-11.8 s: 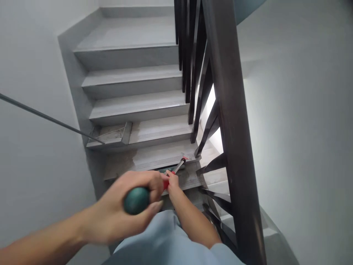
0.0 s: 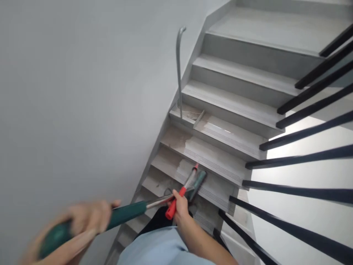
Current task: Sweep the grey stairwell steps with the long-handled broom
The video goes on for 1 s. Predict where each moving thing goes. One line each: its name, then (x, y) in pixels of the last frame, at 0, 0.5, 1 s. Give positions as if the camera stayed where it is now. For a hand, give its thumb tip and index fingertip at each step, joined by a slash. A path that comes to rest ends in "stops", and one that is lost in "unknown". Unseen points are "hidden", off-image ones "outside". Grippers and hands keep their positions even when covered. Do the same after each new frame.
long-handled broom with green grip: (159, 202) (123, 190) (157, 148)
red-handled metal scraper: (184, 189) (152, 174) (215, 158)
right hand: (173, 188)/(176, 193) (143, 177)/(141, 183) (201, 164)/(208, 168)

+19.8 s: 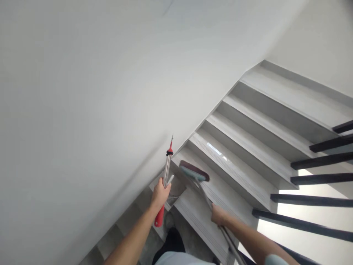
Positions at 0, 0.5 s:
long-handled broom with green grip: (208, 201) (227, 210)
right hand: (215, 217)/(210, 207) (247, 241)/(235, 219)

